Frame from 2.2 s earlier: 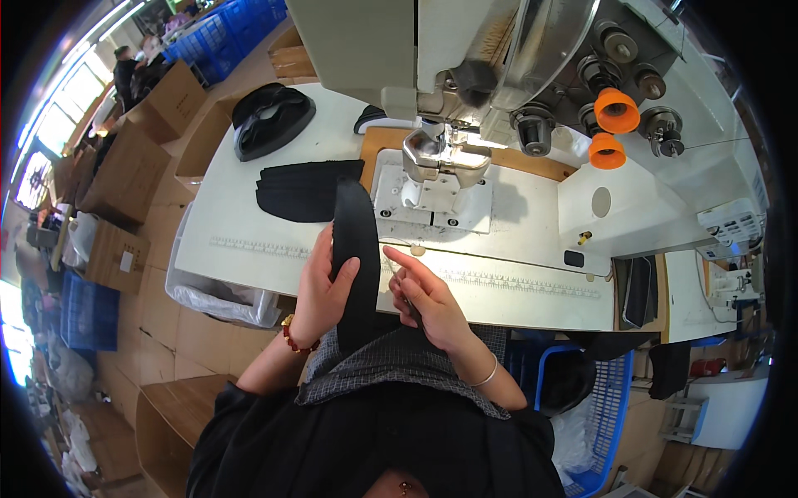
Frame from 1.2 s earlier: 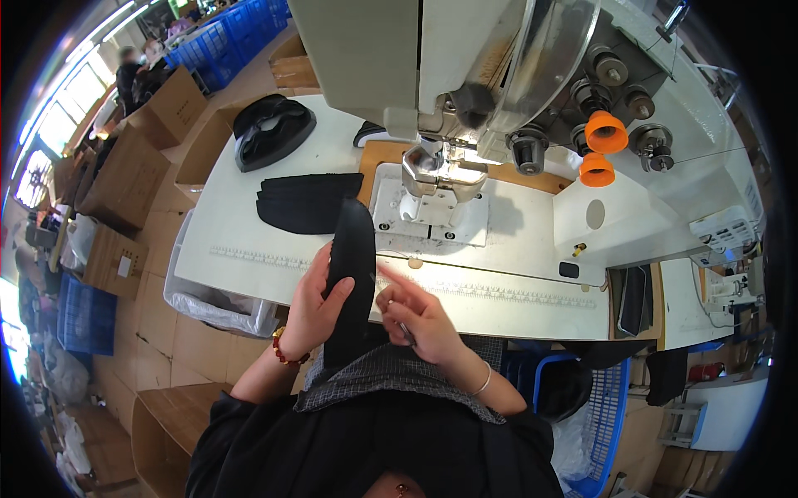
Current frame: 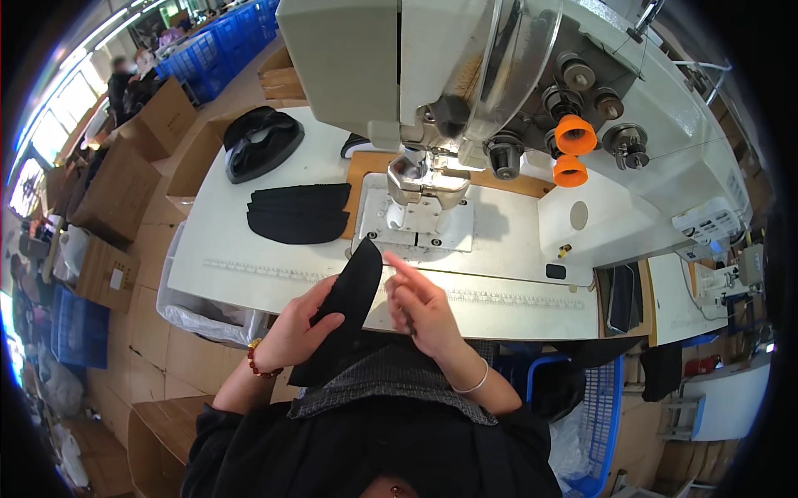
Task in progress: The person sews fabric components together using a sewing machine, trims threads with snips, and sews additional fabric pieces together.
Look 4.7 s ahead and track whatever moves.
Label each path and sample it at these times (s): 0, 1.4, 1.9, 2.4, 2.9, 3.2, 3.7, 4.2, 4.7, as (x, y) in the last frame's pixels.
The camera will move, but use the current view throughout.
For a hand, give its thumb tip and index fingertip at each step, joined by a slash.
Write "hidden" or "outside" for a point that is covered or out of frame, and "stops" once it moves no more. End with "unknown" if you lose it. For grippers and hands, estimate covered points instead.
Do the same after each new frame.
black curved fabric piece with white backing: (343, 309) (333, 332) (337, 322) (336, 322) (298, 282) (270, 267) (255, 273) (257, 291) (264, 300)
metal thread snips: (403, 311) (415, 322) (409, 312) (402, 319) (415, 302) (382, 326) (364, 331) (364, 342) (365, 340)
left hand: (340, 319)/(345, 278) (330, 345)/(352, 303) (334, 331)/(340, 288) (333, 329)/(339, 287) (300, 302)/(319, 280) (290, 293)/(299, 273) (272, 308)/(281, 275) (273, 315)/(282, 314) (280, 327)/(292, 323)
right hand: (391, 300)/(384, 256) (404, 307)/(393, 274) (401, 305)/(395, 266) (391, 309)/(384, 272) (410, 293)/(400, 252) (383, 320)/(364, 285) (358, 321)/(342, 284) (348, 323)/(324, 294) (344, 327)/(321, 296)

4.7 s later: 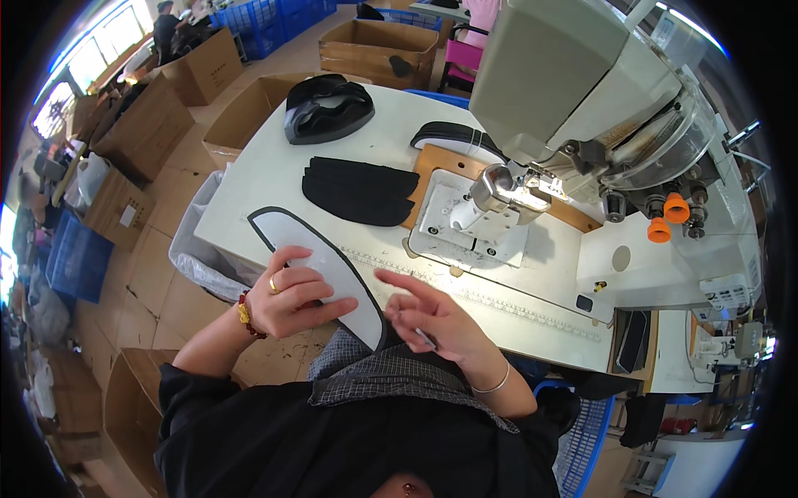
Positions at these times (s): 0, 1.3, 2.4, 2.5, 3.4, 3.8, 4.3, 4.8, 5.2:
black curved fabric piece with white backing: (319, 271) (338, 288) (316, 267) (349, 280) (364, 189) stops
metal thread snips: (416, 331) (419, 335) (425, 306) (430, 322) (483, 289) (449, 276) (445, 269) (375, 263) (275, 303)
left hand: (327, 302)/(348, 301) (346, 324)/(367, 329) (309, 280)/(316, 258) (333, 285)/(331, 265) (350, 194)/(362, 157) (350, 189)/(363, 154) (348, 191)/(360, 159) (350, 189)/(362, 158) (357, 182)/(370, 150)
right hand: (400, 315)/(378, 279) (396, 317)/(370, 278) (408, 305)/(413, 267) (404, 313)/(411, 276) (495, 302)/(491, 281) (463, 288)/(458, 266) (465, 265)/(452, 251) (396, 274)/(384, 267) (286, 328)/(286, 325)

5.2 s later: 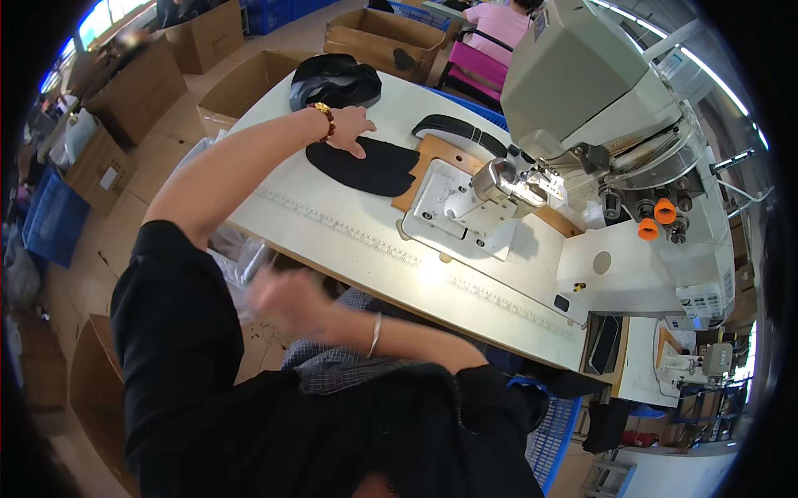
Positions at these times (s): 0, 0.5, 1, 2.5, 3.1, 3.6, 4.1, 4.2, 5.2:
black curved fabric piece with white backing: (360, 167) (363, 186) (363, 186) (351, 185) (388, 170) (436, 143) (426, 167) (423, 168) (426, 160)
metal thread snips: (262, 271) (361, 252) (560, 297) (585, 291) stops
black mesh shoe upper: hidden hidden hidden (499, 331) (539, 324) (506, 216) (486, 227) (484, 228) (493, 241)
left hand: (355, 160)/(371, 131) (339, 124)/(375, 95) (352, 332)/(366, 318) (375, 207)/(388, 177) (410, 187)/(427, 150) (456, 185)/(496, 158) (472, 226)/(490, 208) (474, 221)/(490, 203) (484, 224)/(500, 202)
right hand: (267, 301)/(266, 298) (346, 230)/(334, 228) (523, 300)/(537, 292) (553, 321)/(554, 314) (579, 303)/(585, 292) (495, 233)/(501, 212) (495, 255)/(496, 234) (491, 256)/(493, 230) (492, 270)/(491, 255)

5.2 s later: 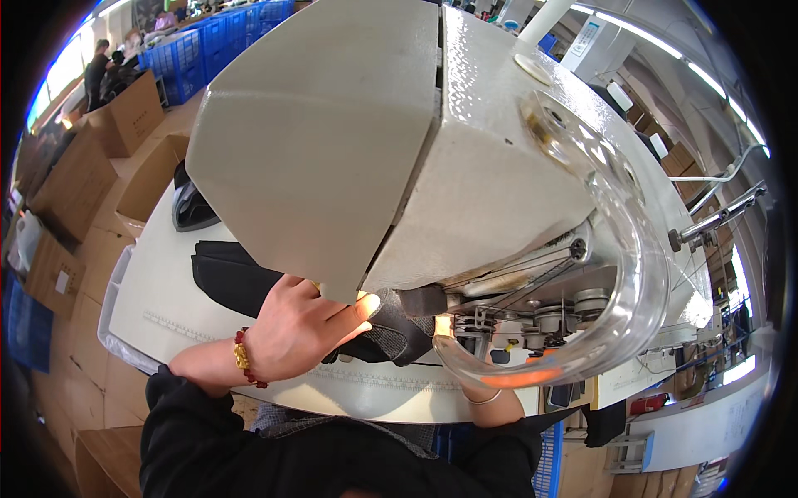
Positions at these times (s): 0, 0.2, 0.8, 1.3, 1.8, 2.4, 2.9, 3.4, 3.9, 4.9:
black curved fabric piece with white backing: (268, 291) (266, 293) (266, 296) (263, 294) (313, 309) (329, 303) (330, 303) (350, 308) (357, 312) (326, 363)
black mesh shoe upper: (389, 331) (390, 329) (379, 328) (375, 328) (360, 326) (366, 328) (380, 324) (379, 335) (391, 334) (381, 330)
left hand: (359, 333)/(368, 308) (363, 332)/(367, 307) (359, 322)/(365, 303) (358, 319)/(363, 307) (317, 337)/(358, 305) (328, 339)/(353, 323) (339, 346)/(359, 316) (357, 341)/(373, 309) (373, 331)/(380, 297) (332, 342)/(355, 332)
right hand: (408, 347)/(401, 334) (405, 344)/(401, 329) (403, 332)/(389, 317) (405, 331)/(394, 315) (412, 329)/(391, 309) (410, 325)/(393, 306) (389, 353)/(389, 331) (366, 349)/(358, 334) (374, 343)/(372, 348) (371, 348)/(379, 343)

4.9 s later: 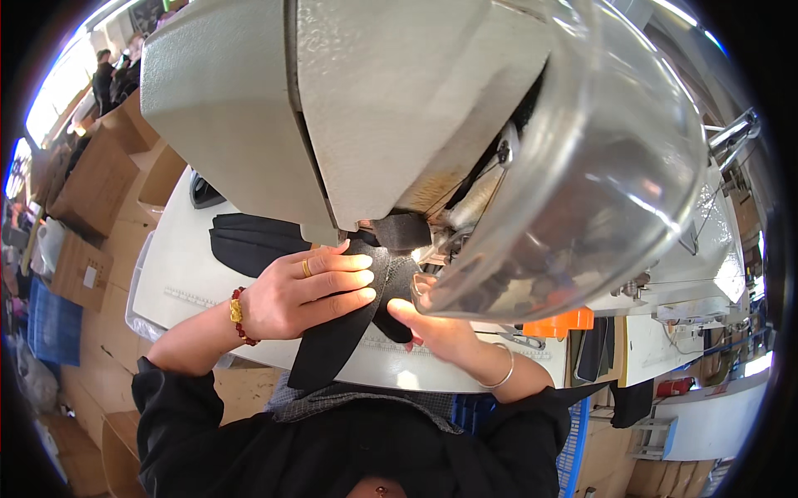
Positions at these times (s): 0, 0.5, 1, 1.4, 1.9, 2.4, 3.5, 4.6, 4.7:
black mesh shoe upper: (395, 293) (395, 291) (402, 285) (398, 294) (396, 295) (399, 292) (402, 283) (402, 276) (401, 283)
left hand: (341, 305)/(363, 293) (338, 309)/(367, 295) (341, 308)/(369, 292) (337, 321)/(368, 306) (340, 318)/(364, 307) (339, 317)/(365, 301) (343, 313)/(347, 303) stops
right hand: (387, 312)/(396, 307) (394, 271)/(393, 256) (433, 302)/(442, 305) (395, 301)/(393, 326) (386, 311)/(395, 336) (391, 308)/(408, 343) (413, 328)/(416, 337) (381, 327)/(385, 323) (405, 341)/(416, 344)

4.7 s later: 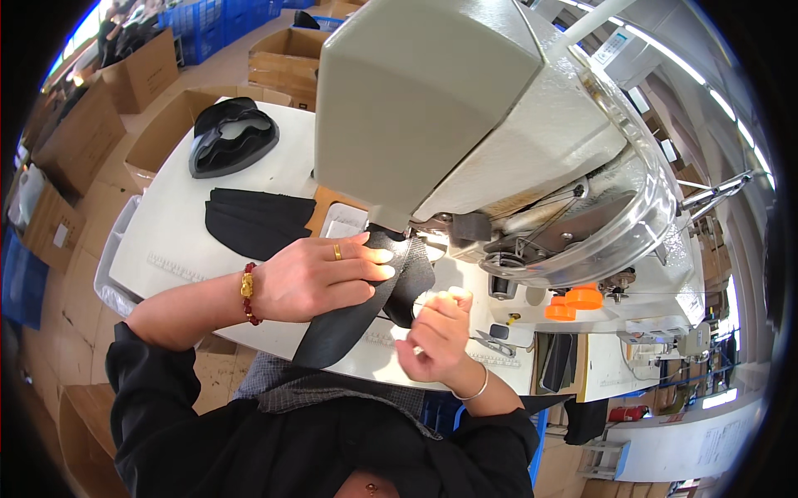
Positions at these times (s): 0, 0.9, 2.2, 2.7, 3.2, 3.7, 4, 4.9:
black curved fabric piece with white backing: (345, 311) (338, 311) (357, 311) (360, 301) (359, 289) (358, 279) (348, 244) (359, 278)
black mesh shoe upper: (410, 276) (396, 288) (404, 286) (402, 288) (399, 285) (397, 282) (392, 278) (395, 284)
left hand: (355, 298)/(357, 290) (341, 304)/(371, 294) (359, 300)/(375, 294) (362, 283)/(384, 274) (367, 273)/(382, 250) (363, 282)/(385, 261) (375, 271)/(370, 248) (358, 267)/(362, 261)
right hand: (402, 332)/(414, 334) (390, 293)/(385, 321) (386, 311)/(401, 317) (394, 305)/(398, 316) (392, 316)/(391, 312) (403, 301)/(402, 283) (404, 301)/(400, 279) (416, 292)/(405, 268)

